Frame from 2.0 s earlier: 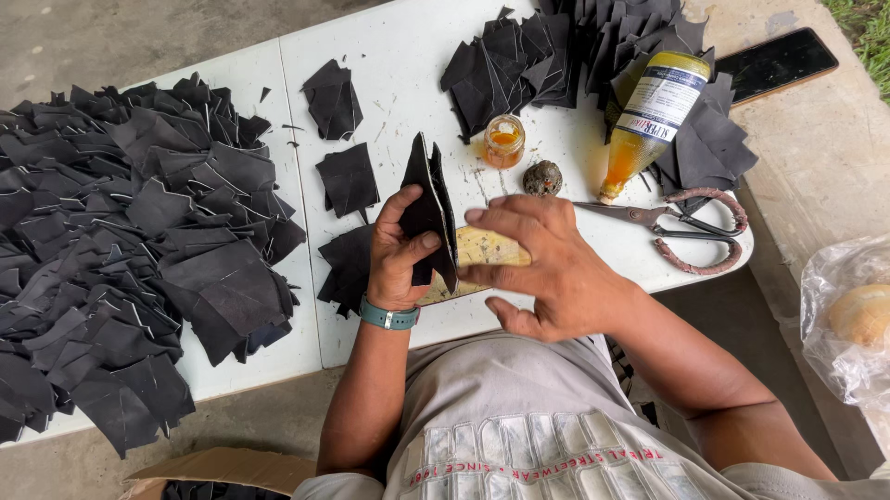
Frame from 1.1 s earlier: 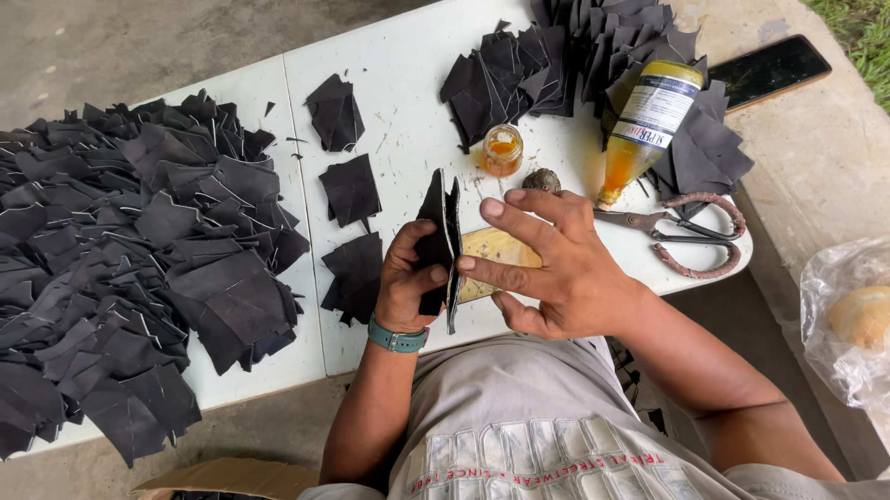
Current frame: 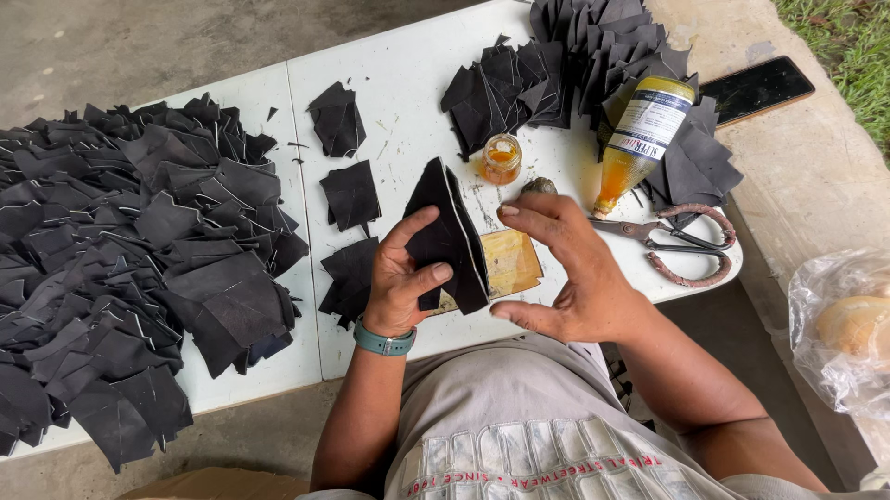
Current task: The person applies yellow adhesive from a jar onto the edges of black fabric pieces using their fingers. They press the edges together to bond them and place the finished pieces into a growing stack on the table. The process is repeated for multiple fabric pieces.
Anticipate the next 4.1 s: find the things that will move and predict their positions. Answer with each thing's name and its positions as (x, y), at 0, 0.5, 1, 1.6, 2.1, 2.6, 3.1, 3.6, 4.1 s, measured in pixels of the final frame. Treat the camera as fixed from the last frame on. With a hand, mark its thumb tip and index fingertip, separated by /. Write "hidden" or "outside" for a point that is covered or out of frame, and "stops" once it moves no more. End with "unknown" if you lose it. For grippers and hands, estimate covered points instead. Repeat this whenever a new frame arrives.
bunch of black fabric pieces: (448, 233) (437, 216) (439, 211) (438, 214) (440, 217) (421, 221) (427, 230) (432, 223) (432, 224)
left hand: (450, 269)/(439, 211) (454, 243)/(422, 193) (461, 242)/(429, 196) (455, 237)/(420, 196) (467, 250)/(434, 206) (427, 242)/(407, 213) (433, 259)/(419, 214) (437, 251)/(424, 209) (439, 253)/(424, 212)
right hand: (500, 315)/(509, 217) (489, 279)/(526, 192) (497, 266)/(536, 187) (490, 266)/(524, 174) (483, 248)/(523, 161) (483, 233)/(495, 184) (500, 181)/(496, 153) (512, 333)/(477, 293) (492, 333)/(479, 295)

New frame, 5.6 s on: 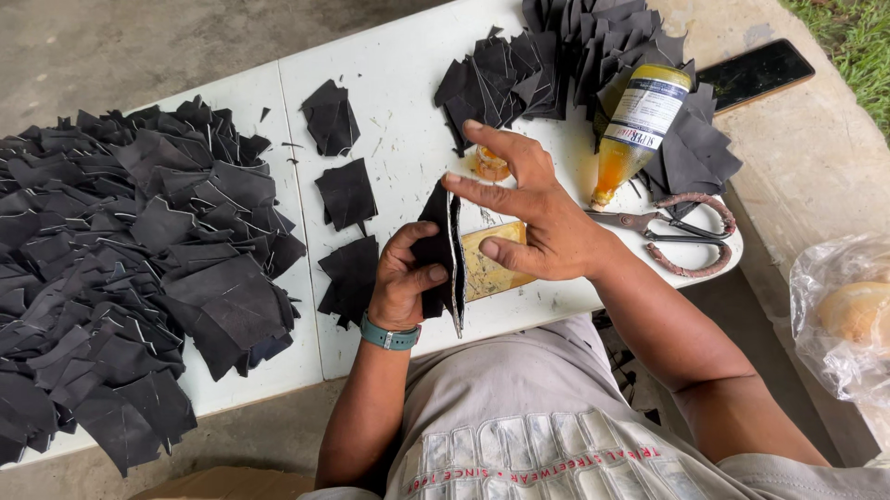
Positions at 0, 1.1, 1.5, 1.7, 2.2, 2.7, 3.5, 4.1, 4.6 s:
bunch of black fabric pieces: (442, 250) (442, 233) (430, 229) (428, 232) (426, 234) (433, 264) (368, 106) (373, 97) (378, 89)
left hand: (442, 273)/(435, 230) (441, 253)/(432, 212) (431, 248)/(418, 208) (435, 250)/(418, 216) (433, 251)/(413, 220) (437, 282)/(422, 249) (366, 112)/(343, 58) (404, 76)/(374, 24) (458, 99)/(435, 47)
right hand: (487, 255)/(453, 195) (496, 313)/(466, 271) (500, 364)/(474, 328) (488, 325)/(470, 280) (479, 350)/(472, 316) (481, 292)/(461, 239) (642, 387)/(706, 158) (606, 109)/(663, 39) (472, 65)/outside

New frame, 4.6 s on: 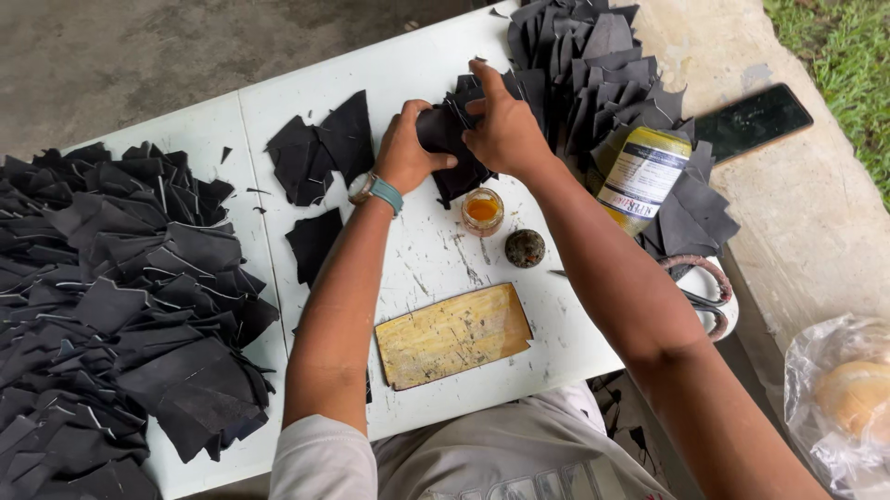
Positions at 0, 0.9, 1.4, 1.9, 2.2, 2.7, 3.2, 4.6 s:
bunch of black fabric pieces: (445, 129) (453, 245) (462, 334) (419, 295) (433, 302) (433, 303) (445, 336) (433, 338)
left hand: (454, 163)/(428, 109) (446, 270)/(435, 260) (472, 346)/(447, 287) (432, 314)/(412, 277) (452, 322)/(425, 278) (447, 324)/(428, 287) (449, 367)/(442, 311) (419, 367)/(422, 313)
right hand: (470, 139)/(477, 57) (507, 244)/(502, 174) (517, 284)/(526, 258) (537, 303)/(527, 246) (488, 352)/(512, 281) (495, 352)/(522, 274) (517, 425)/(491, 348) (492, 274)/(495, 237)

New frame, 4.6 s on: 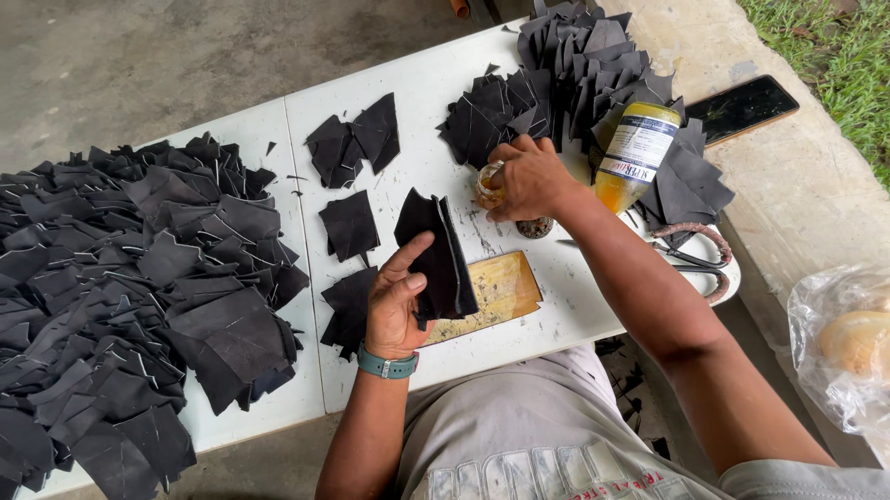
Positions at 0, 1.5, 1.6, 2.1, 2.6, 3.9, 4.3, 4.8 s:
left hand: (424, 280)/(428, 234) (443, 273)/(436, 222) (441, 273)/(435, 222) (439, 271)/(429, 222) (442, 283)/(438, 232) (438, 277)/(425, 233) stops
right hand: (493, 226)/(496, 196) (504, 316)/(475, 283) (502, 315)/(475, 282) (506, 350)/(480, 298) (486, 313)/(464, 264) (488, 208)/(495, 185) (492, 282)/(466, 250) (498, 305)/(471, 244)

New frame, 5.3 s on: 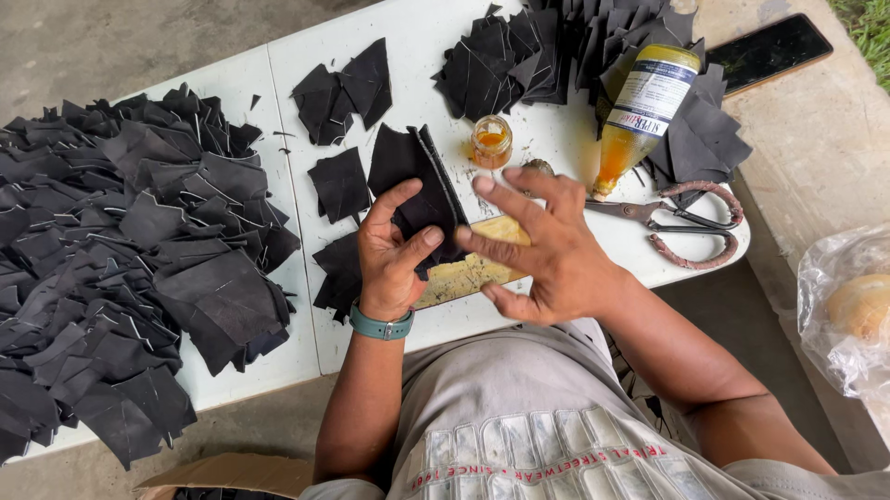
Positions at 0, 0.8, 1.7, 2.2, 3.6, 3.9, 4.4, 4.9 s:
bunch of black fabric pieces: (419, 193) (423, 196) (445, 237) (444, 236) (441, 241) (433, 241) (424, 230) (407, 215)
left hand: (439, 233)/(422, 186) (442, 242)/(426, 186) (447, 288)/(448, 228) (446, 281)/(448, 225) (442, 291)/(443, 233) (430, 289)/(433, 228) (424, 278)/(421, 217) (415, 260)/(405, 202)
right hand: (490, 290)/(465, 237) (495, 309)/(468, 259) (496, 235)/(477, 167) (494, 268)/(470, 211) (494, 259)/(464, 204) (491, 274)/(456, 221) (498, 311)/(459, 272) (485, 327)/(461, 274)

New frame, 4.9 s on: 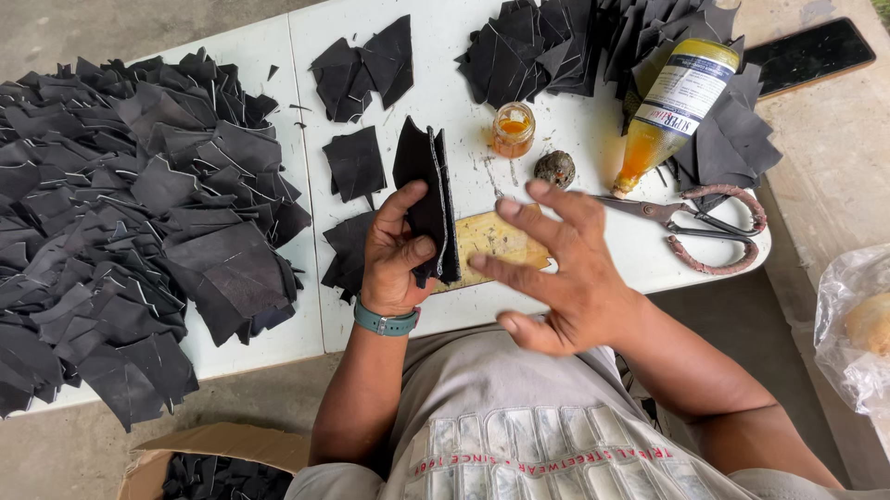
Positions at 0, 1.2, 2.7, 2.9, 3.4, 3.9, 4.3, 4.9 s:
bunch of black fabric pieces: (427, 199) (423, 187) (397, 135) (396, 130) (406, 124) stops
bunch of black fabric pieces: hidden hidden (502, 35) (486, 17) (474, 126) (463, 152) (472, 156) (479, 165)
left hand: (428, 246)/(422, 186) (448, 228)/(433, 181) (425, 148)/(402, 119) (432, 129)/(397, 96) (455, 126)/(447, 106) (434, 156)/(438, 141) (439, 160)/(427, 126) (474, 164)/(447, 127)
right hand: (499, 318)/(478, 263) (490, 297)/(489, 242) (504, 59)/outside (505, 23)/outside (516, 123)/(528, 83) (493, 198)/(540, 112) (512, 195)/(558, 116) (515, 209)/(538, 134)

